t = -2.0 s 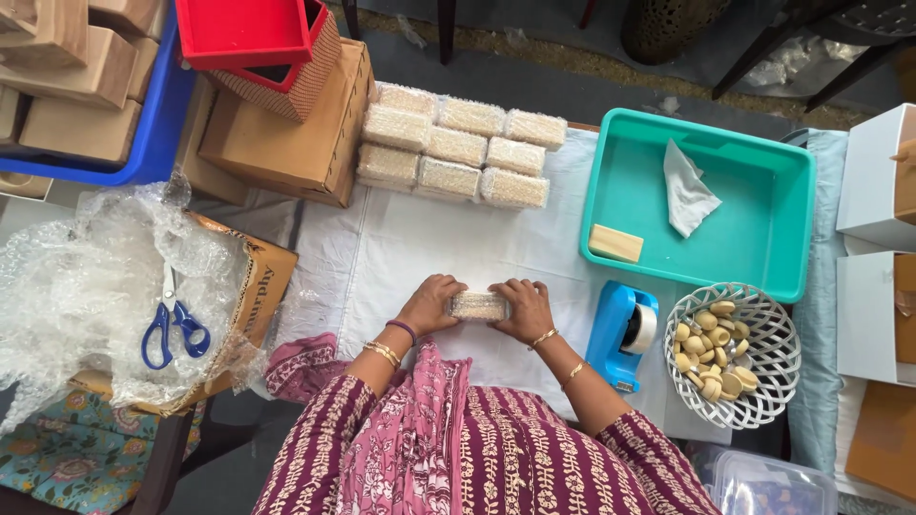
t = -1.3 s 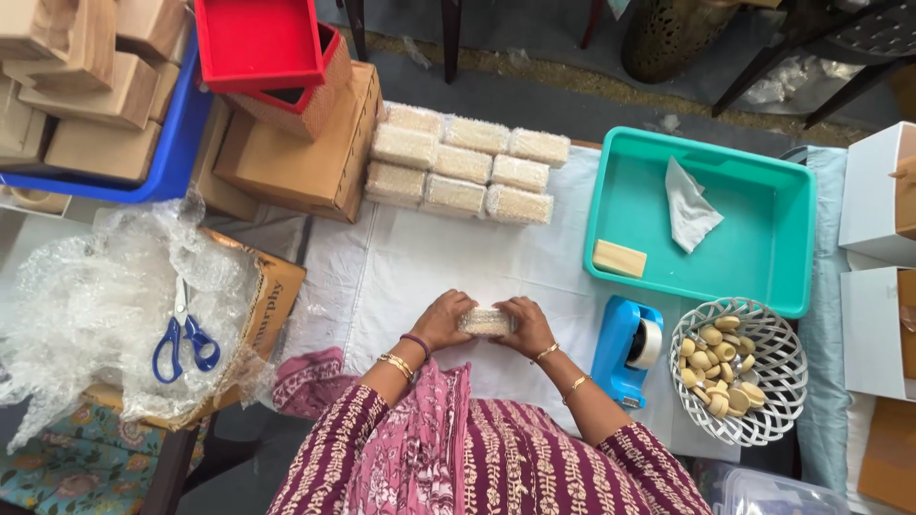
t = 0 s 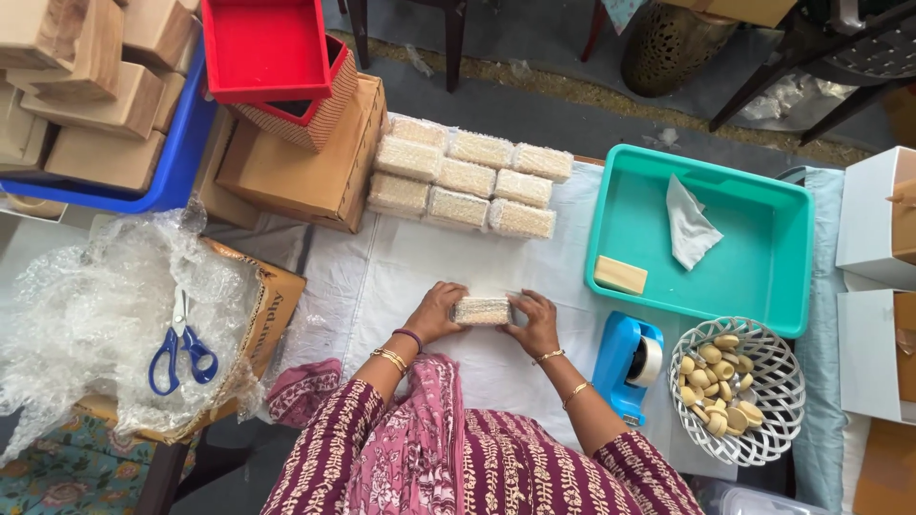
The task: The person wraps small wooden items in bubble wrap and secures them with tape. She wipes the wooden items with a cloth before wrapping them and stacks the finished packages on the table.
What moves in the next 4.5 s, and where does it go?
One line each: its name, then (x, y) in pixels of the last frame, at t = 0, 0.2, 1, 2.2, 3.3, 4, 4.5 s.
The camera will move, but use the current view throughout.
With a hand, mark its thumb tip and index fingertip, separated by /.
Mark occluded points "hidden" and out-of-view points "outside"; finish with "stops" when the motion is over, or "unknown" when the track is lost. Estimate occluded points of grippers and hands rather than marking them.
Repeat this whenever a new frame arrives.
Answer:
bubble-wrapped wooden block: (482, 310) (485, 317) (485, 287) (469, 161) stops
bare pale wooden block: (620, 275) (620, 275) (620, 275) (620, 275) (611, 241) (492, 338) (489, 292)
white wiping cloth: (690, 226) (690, 226) (690, 226) (690, 226) (690, 226) (672, 209) (557, 226)
left hand: (465, 329)/(468, 296) (480, 331)/(468, 283) (460, 263)/(461, 259) (387, 212)/(403, 212) (494, 346)/(488, 328) (486, 362)/(482, 326) (484, 290)/(492, 287)
right hand: (499, 329)/(507, 294) (505, 327)/(520, 288) (499, 286)/(500, 266) (473, 182)/(482, 145) (600, 258)/(619, 232) (652, 225)/(696, 206) (573, 251)/(576, 251)

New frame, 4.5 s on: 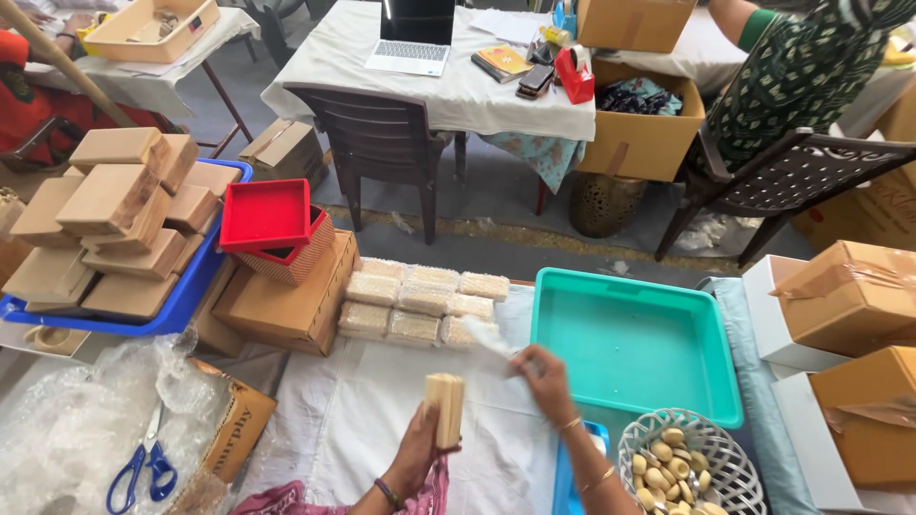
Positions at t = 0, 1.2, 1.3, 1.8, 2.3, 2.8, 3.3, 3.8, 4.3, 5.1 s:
bare pale wooden block: (445, 409) (303, 467) (312, 467) (340, 505) (358, 506) (374, 470) (376, 479) (308, 468) (355, 447) (413, 460)
white wiping cloth: (492, 340) (262, 511) outside (274, 469) (391, 422) (381, 445) (408, 382) outside (351, 426) (420, 406)
left hand: (436, 405)/(449, 405) (264, 463)/(326, 443) (275, 463)/(333, 451) (303, 477)/(354, 455) (354, 499)/(376, 473) (359, 453)/(383, 421) (353, 450)/(389, 435) (311, 460)/(312, 436) (340, 445)/(375, 444) (390, 455)/(419, 448)
right hand: (515, 363)/(518, 364) (298, 511)/(293, 507) outside (294, 486)/(292, 482) (414, 432)/(418, 425) (391, 435)/(394, 424) (408, 377)/(412, 376) outside (360, 429)/(359, 420) (430, 378)/(430, 370)

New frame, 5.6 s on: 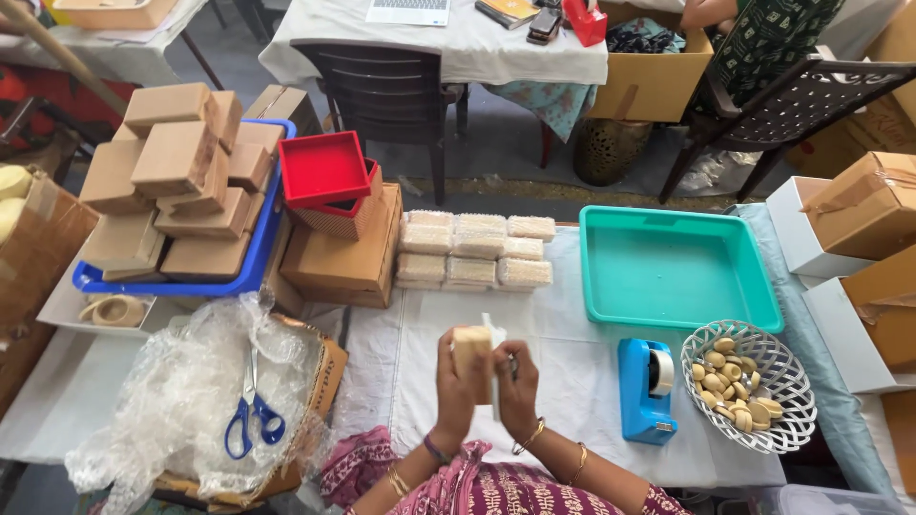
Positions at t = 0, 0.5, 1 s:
bare pale wooden block: (474, 363) (444, 366) (457, 367)
white wiping cloth: (495, 351) (468, 342) (474, 335)
left hand: (478, 350)/(468, 330) (423, 346)/(447, 338) (445, 348)/(464, 336)
right hand: (499, 353)/(496, 357) (452, 379)/(455, 372) (483, 338)/(487, 331)

